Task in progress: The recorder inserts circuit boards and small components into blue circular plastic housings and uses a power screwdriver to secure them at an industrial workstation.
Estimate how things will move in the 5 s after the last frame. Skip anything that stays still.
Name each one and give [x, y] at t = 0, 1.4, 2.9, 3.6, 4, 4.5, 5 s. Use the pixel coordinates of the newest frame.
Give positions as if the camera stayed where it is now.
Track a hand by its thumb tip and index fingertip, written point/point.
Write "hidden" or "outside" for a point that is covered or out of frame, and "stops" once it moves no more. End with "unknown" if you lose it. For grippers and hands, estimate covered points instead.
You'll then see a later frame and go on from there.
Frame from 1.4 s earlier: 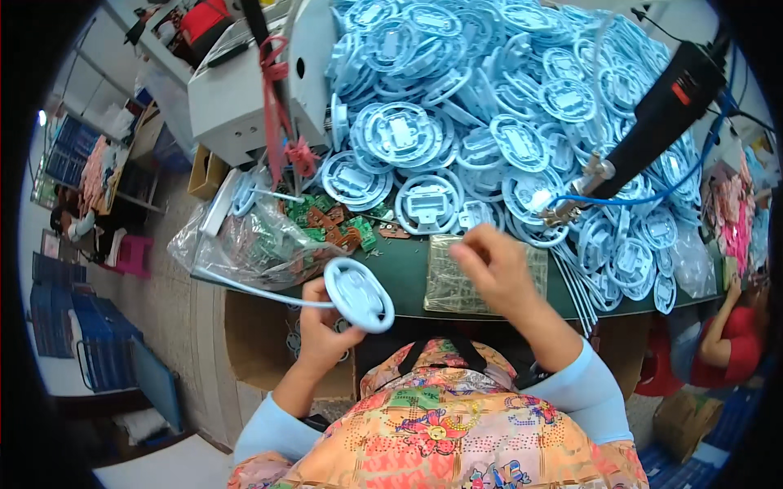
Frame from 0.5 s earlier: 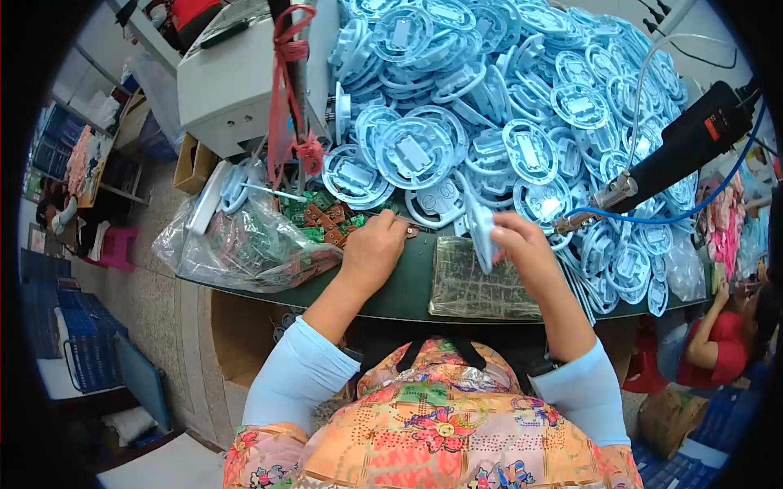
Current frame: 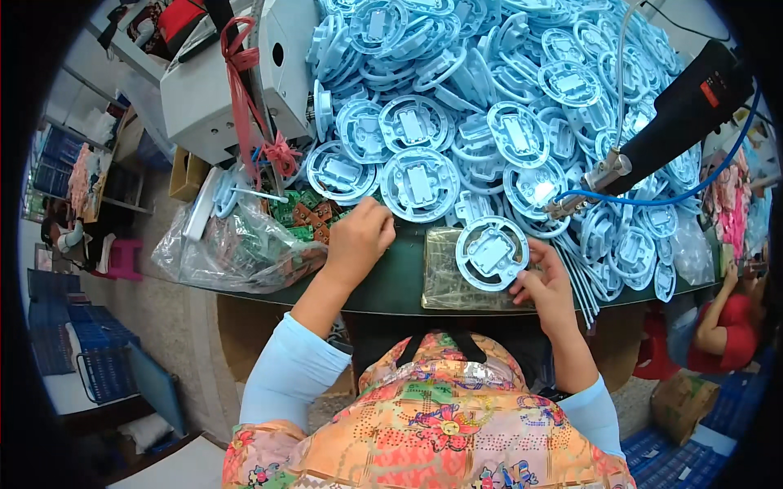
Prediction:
blue circular housing base: [492, 253] [500, 268] [510, 278] [493, 269] [485, 270] stops
brown circuit board: hidden [461, 254] [450, 268] [437, 267] [477, 270] stops
left hand: [389, 222]/[386, 218] [440, 273]/[452, 259] [443, 273]/[448, 264] [432, 274]/[438, 262] [471, 276]/[477, 266] [474, 275]/[483, 267] [468, 295]/[485, 267]
right hand: [519, 274]/[524, 243] [506, 312]/[504, 289] [512, 310]/[515, 282] [514, 305]/[507, 290] stops

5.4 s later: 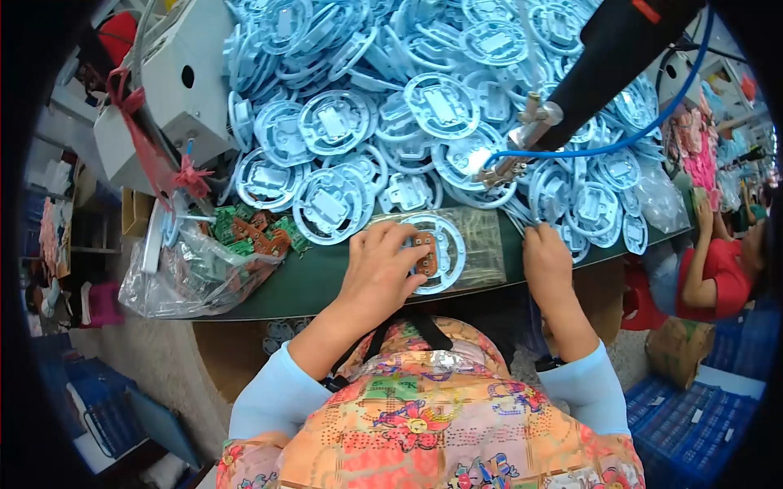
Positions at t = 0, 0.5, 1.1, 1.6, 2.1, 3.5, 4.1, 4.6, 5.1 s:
thin blue plastic rod: hidden [516, 226] [517, 254] [481, 259] [480, 259] [486, 262] stops
black power screwdriver: [606, 59] [606, 59] [606, 59] [606, 59] [606, 59] [689, 104] [562, 66] [550, 64] [575, 56]
left hand: [417, 282]/[429, 249] [425, 294]/[424, 251] [431, 293]/[421, 249] [426, 298]/[416, 252] [426, 297]/[418, 252] [420, 262]/[413, 252] [422, 265]/[412, 258] stops
right hand: [531, 242]/[530, 237] [532, 245]/[533, 244] [518, 259]/[523, 253] [483, 263]/[483, 258] [477, 261]/[478, 256] [658, 111]/outside [443, 135]/[461, 43] [438, 128]/[455, 42] [462, 111]/[476, 22]

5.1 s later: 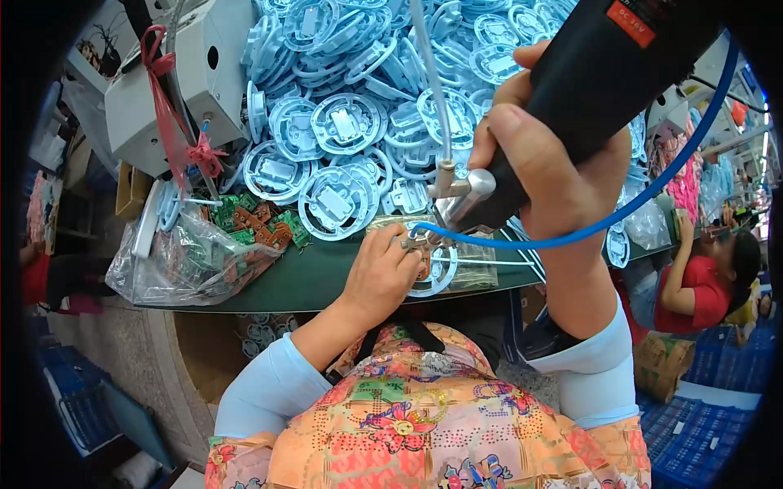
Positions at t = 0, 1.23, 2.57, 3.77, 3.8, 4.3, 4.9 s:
brown circuit board: [420, 262] [417, 258] hidden hidden hidden [421, 246] [421, 245]
black power screwdriver: [590, 86] [524, 73] [604, 114] [560, 99] [577, 94] [617, 123] [583, 127]
left hand: [419, 267]/[413, 259] [416, 265]/[417, 256] [426, 259]/[428, 249] [423, 258]/[418, 243] [425, 259]/[418, 241] [419, 293]/[419, 245] [420, 290]/[419, 244]
right hand: [503, 116]/[514, 50] [485, 95]/[507, 51] [514, 144]/[530, 67] [506, 142]/[524, 72] [518, 133]/[530, 64] [520, 174]/[542, 87] [474, 197]/[499, 117]

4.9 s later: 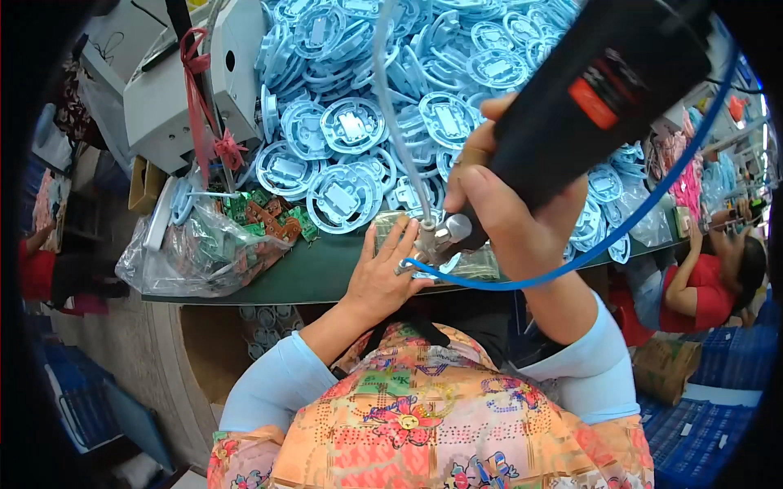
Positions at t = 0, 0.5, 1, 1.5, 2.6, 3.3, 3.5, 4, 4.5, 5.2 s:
black power screwdriver: [573, 120] [586, 111] [572, 109] [643, 94] [608, 105] [601, 122] [594, 119] [588, 120] [615, 103] [600, 61]
left hand: [424, 284]/[423, 239] [426, 285]/[424, 237] [425, 286]/[423, 241] [432, 283]/[423, 247] [430, 269]/[428, 251] [425, 280]/[422, 256] [426, 283]/[421, 256] [428, 279]/[421, 258] [365, 255]/[376, 227] [315, 159]/[287, 144]
right hand: [467, 173]/[486, 104] [498, 151]/[515, 81] [489, 149]/[508, 85] [594, 91]/[587, 33] [560, 121]/[558, 59] [527, 147]/[544, 83] [520, 149]/[541, 85] [508, 152]/[530, 97] [570, 117]/[592, 86] [460, 270]/[459, 249]

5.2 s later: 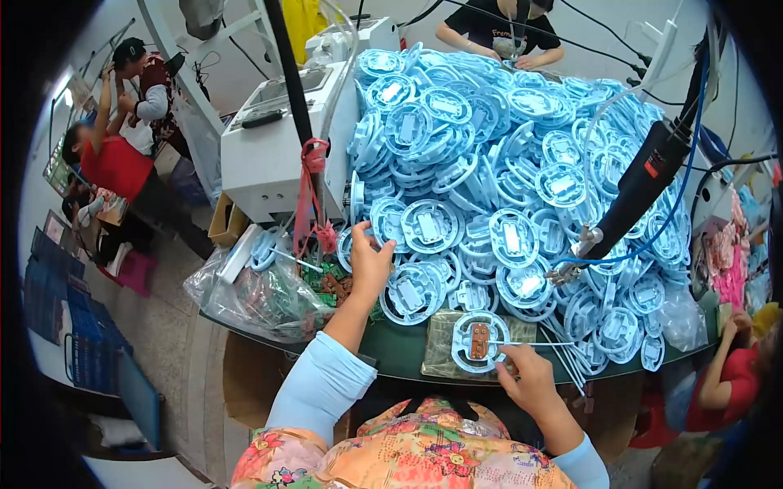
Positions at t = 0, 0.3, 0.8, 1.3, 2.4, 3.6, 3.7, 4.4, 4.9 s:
blue circular housing base: [481, 341] [481, 342] [481, 342] [482, 342] [467, 347] [470, 352] [469, 352] [471, 353] [460, 348]
brown circuit board: [480, 341] [481, 340] [481, 340] [481, 342] [466, 347] [469, 354] [468, 352] [470, 354] hidden
thin blue plastic rod: [533, 344] [541, 343] [541, 343] [530, 359] [489, 344] [493, 350] [492, 349] [489, 351] [545, 342]
blue steering wheel cover: hidden [423, 246] [479, 273] [579, 321] [535, 323] [533, 346] [531, 346] [528, 346] [497, 343]
blue circular housing base: [389, 224] [413, 233] [413, 252] [399, 221] stops
left hand: [392, 245]/[369, 225] [392, 271]/[391, 256] [408, 298]/[402, 265] [458, 342]/[456, 329] [444, 356]/[447, 337] [470, 334]/[462, 320] [470, 333]/[462, 320] [467, 334]/[464, 322] [445, 316]/[451, 299]
right hand: [499, 367]/[502, 350] [486, 350]/[487, 330] [493, 297]/[495, 294] [590, 357]/[596, 348] [564, 338]/[558, 334] [560, 357]/[555, 353] [559, 357]/[553, 354] [555, 357]/[550, 350] [519, 356]/[515, 349]

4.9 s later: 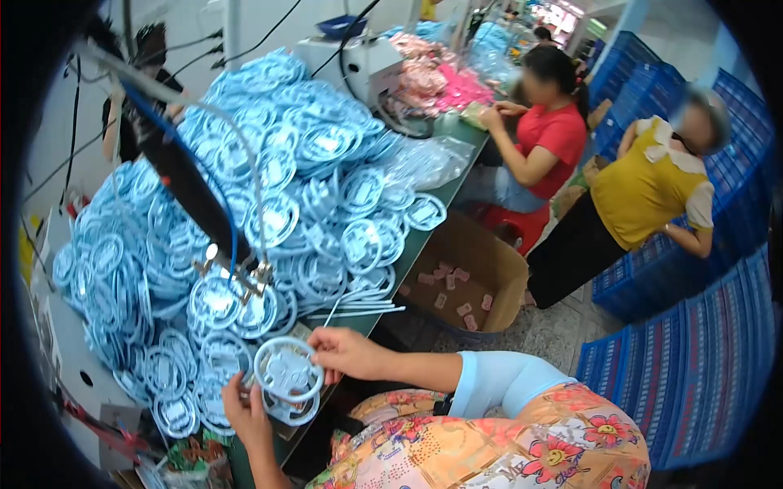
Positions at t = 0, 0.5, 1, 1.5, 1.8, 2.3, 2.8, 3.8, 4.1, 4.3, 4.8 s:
blue circular housing base: [291, 394] [287, 396] [283, 390] [274, 377] [284, 390] [293, 390] [292, 391] [292, 393] [292, 392] [292, 390] [285, 402]
thin blue plastic rod: [328, 319] [330, 319] [332, 317] [329, 312] [327, 321] [299, 374] [322, 335] [313, 345] [315, 344] [316, 342] [321, 337]
blue steering wheel cover: [289, 370] [275, 383] [281, 379] [277, 372] [280, 387] [313, 353] [301, 380] [289, 390] [290, 390] [292, 388] [285, 399]
left hand: [254, 389]/[243, 376] [261, 397]/[262, 400] [268, 396]/[265, 394] [267, 398]/[262, 393] [285, 406]/[281, 403] [272, 418]/[261, 407] [280, 408]/[276, 397] [277, 405]/[280, 398] [277, 405]/[280, 397] [279, 405]/[281, 397] [272, 412]/[275, 405]
right hand: [312, 358]/[307, 356] [297, 381]/[280, 340] [301, 407]/[259, 348] [289, 399]/[258, 345] [300, 406]/[263, 354] [338, 383]/[293, 320] [334, 403]/[275, 353] [322, 411]/[267, 370] [321, 412]/[268, 371] [322, 412]/[270, 373] [311, 427]/[264, 384]

